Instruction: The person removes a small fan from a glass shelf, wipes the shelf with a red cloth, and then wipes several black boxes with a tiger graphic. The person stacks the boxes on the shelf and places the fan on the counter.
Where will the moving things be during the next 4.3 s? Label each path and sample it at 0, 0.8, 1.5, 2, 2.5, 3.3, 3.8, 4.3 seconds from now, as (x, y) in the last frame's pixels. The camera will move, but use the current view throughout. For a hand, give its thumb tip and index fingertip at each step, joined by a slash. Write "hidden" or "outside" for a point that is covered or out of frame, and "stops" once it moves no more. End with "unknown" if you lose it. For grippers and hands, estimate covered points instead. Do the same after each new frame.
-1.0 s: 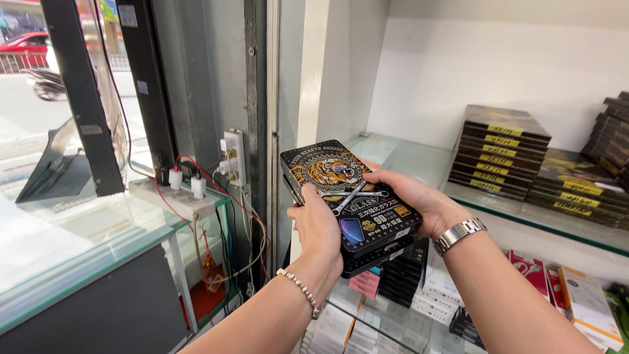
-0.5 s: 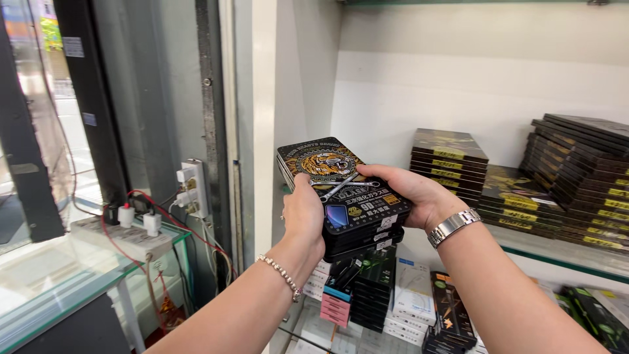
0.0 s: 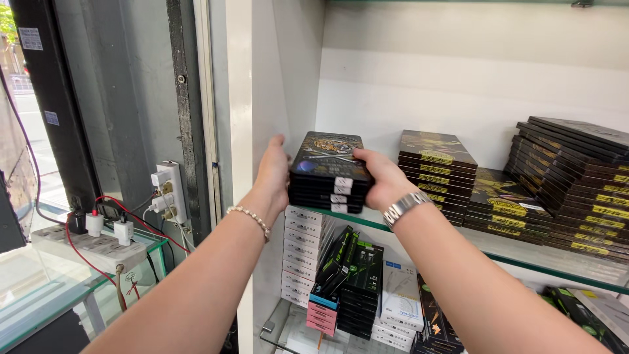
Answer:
stack of black tiger-graphic boxes: (330, 169) (315, 149) (309, 153) (300, 147) stops
stack of dark boxes with yellow labels: (436, 172) (436, 172) (436, 172) (436, 172) (436, 172) (436, 172) (407, 157) (403, 160)
left hand: (282, 137)/(294, 157) (316, 154)/(284, 155) (320, 153)/(287, 164) (343, 158)/(313, 140) (362, 156)/(374, 163) (392, 202)/(367, 188) (377, 195)/(359, 178) (351, 127)/(352, 150)
right hand: (357, 149)/(349, 157) (333, 142)/(328, 151) (324, 151)/(322, 158) (349, 163)/(340, 172) (451, 209)/(440, 208) (439, 204)/(433, 204) (444, 194)/(438, 198) (452, 146)/(444, 172)

